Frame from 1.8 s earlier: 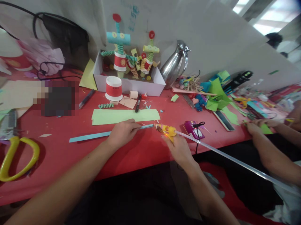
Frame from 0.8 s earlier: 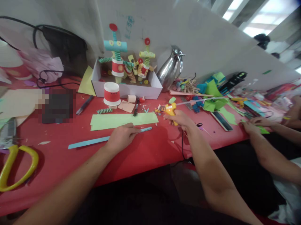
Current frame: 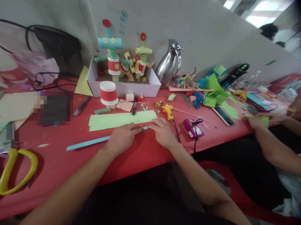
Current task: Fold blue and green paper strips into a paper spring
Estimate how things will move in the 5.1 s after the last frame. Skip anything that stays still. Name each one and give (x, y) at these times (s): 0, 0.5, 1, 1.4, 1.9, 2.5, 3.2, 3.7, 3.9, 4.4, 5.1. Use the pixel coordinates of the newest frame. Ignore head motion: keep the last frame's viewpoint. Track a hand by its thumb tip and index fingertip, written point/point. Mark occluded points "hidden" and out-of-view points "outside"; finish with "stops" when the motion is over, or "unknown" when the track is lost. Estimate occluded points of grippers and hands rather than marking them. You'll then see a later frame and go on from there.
yellow hot glue gun: (167, 109) (167, 109) (167, 109) (167, 109) (167, 109) (167, 109) (167, 109) (172, 101) (174, 110) (158, 134) (149, 138)
narrow blue paper strip: (110, 137) (111, 137) (111, 137) (111, 137) (121, 134) (130, 134) (128, 134) stops
left hand: (134, 132)/(142, 128) (134, 133)/(143, 128) (135, 132)/(142, 128) (137, 131)/(140, 129) (118, 135)/(122, 133) (126, 135)/(135, 134) (126, 134)/(130, 133) (124, 134)/(129, 133) stops
right hand: (156, 130)/(147, 127) (159, 130)/(150, 127) (156, 132)/(147, 126) (152, 133)/(145, 126) (152, 132)/(146, 127) (147, 133)/(142, 131) (169, 114)/(171, 113) (167, 110)/(168, 104) (165, 120)/(168, 111) (155, 143)/(157, 137) (146, 145)/(148, 142)

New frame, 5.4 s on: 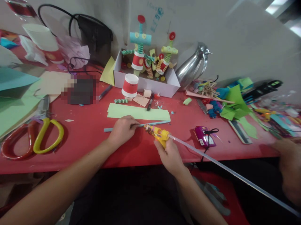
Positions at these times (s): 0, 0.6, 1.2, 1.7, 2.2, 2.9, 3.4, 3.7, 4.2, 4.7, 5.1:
yellow hot glue gun: (160, 134) (163, 133) (160, 134) (171, 131) (175, 107) (173, 113) stops
left hand: (137, 125)/(141, 126) (137, 124)/(141, 125) (137, 124)/(141, 125) (137, 124)/(141, 125) (137, 125)/(142, 126) (136, 129)/(142, 129) (133, 129)/(140, 130) (134, 127)/(140, 127) (114, 128)/(123, 128) (109, 131)/(120, 129) (114, 131)/(119, 131)
right hand: (157, 140)/(158, 137) (159, 139)/(160, 134) (158, 139)/(159, 134) (167, 137)/(169, 133) (172, 107)/(174, 112) (155, 132)/(147, 126) (167, 129)/(163, 122) (152, 132)/(145, 125) (152, 131)/(146, 126) (151, 131)/(146, 123) (129, 132)/(127, 133)

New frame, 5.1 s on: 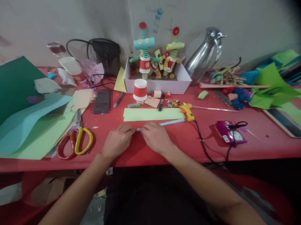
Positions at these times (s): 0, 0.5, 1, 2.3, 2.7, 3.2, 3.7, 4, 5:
yellow hot glue gun: (186, 109) (186, 109) (186, 109) (186, 109) (186, 109) (186, 109) (186, 109) (186, 110) (151, 141)
narrow blue paper strip: (150, 127) (151, 128) (152, 127) (150, 127) (149, 127) (151, 128) (148, 128) (147, 128) (144, 129)
left hand: (131, 133)/(135, 132) (133, 134)/(135, 133) (131, 136)/(135, 132) (127, 137)/(132, 133) (125, 137)/(132, 132) (121, 135)/(131, 131) (121, 134)/(131, 131) (119, 134)/(131, 132) (120, 133)/(125, 125)

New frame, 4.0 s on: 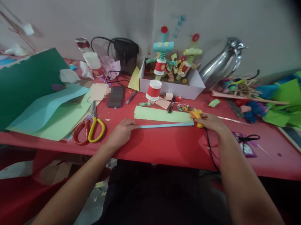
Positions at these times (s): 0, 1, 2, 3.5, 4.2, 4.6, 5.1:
yellow hot glue gun: (197, 115) (159, 138) (148, 134) (168, 136) (148, 133) (196, 121) (205, 113)
narrow blue paper strip: (156, 126) (154, 127) (160, 131) (154, 129) (158, 131) (154, 130) (158, 128)
left hand: (130, 127)/(141, 127) (131, 127)/(136, 120) (130, 127)/(134, 124) (131, 126)/(134, 125) stops
right hand: (195, 120)/(199, 119) (156, 145)/(155, 149) (146, 140)/(147, 136) (165, 142)/(165, 141) (147, 139)/(149, 138) (193, 125)/(192, 130) (204, 114)/(208, 113)

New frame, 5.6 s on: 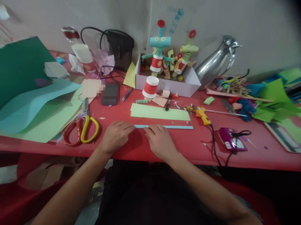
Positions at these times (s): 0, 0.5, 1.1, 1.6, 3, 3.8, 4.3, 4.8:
narrow blue paper strip: (155, 126) (156, 127) (156, 126) (157, 127) (160, 128) (157, 128) (162, 129) (153, 126)
left hand: (126, 130)/(135, 128) (129, 131)/(137, 129) (132, 129)/(136, 127) (147, 129)/(148, 130) (149, 137)/(146, 126) (139, 131)/(136, 123) (135, 125)/(139, 124) (135, 123)/(136, 125)
right hand: (148, 135)/(144, 128) (143, 135)/(140, 126) (162, 129)/(157, 127) (162, 129)/(158, 128) (162, 138)/(157, 129) (162, 137)/(157, 128) (147, 126)/(146, 125) (155, 125)/(156, 128)

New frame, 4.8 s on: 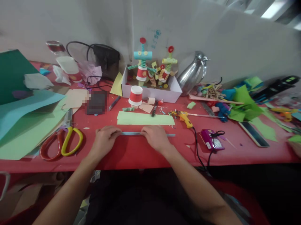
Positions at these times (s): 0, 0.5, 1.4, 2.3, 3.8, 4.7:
narrow blue paper strip: (140, 134) (140, 133) (142, 127) stops
light green paper strip: (146, 119) (146, 119) (144, 117) (147, 145) (143, 144) (141, 145)
left hand: (121, 132)/(123, 134) (121, 130)/(124, 131) (145, 142)/(144, 129) (118, 155)/(126, 149) (125, 147)/(123, 148) (115, 146)/(110, 149)
right hand: (141, 133)/(142, 135) (156, 131)/(157, 133) (158, 117)/(157, 117) (157, 152)/(153, 149) (160, 147)/(162, 150) (170, 148)/(169, 149)

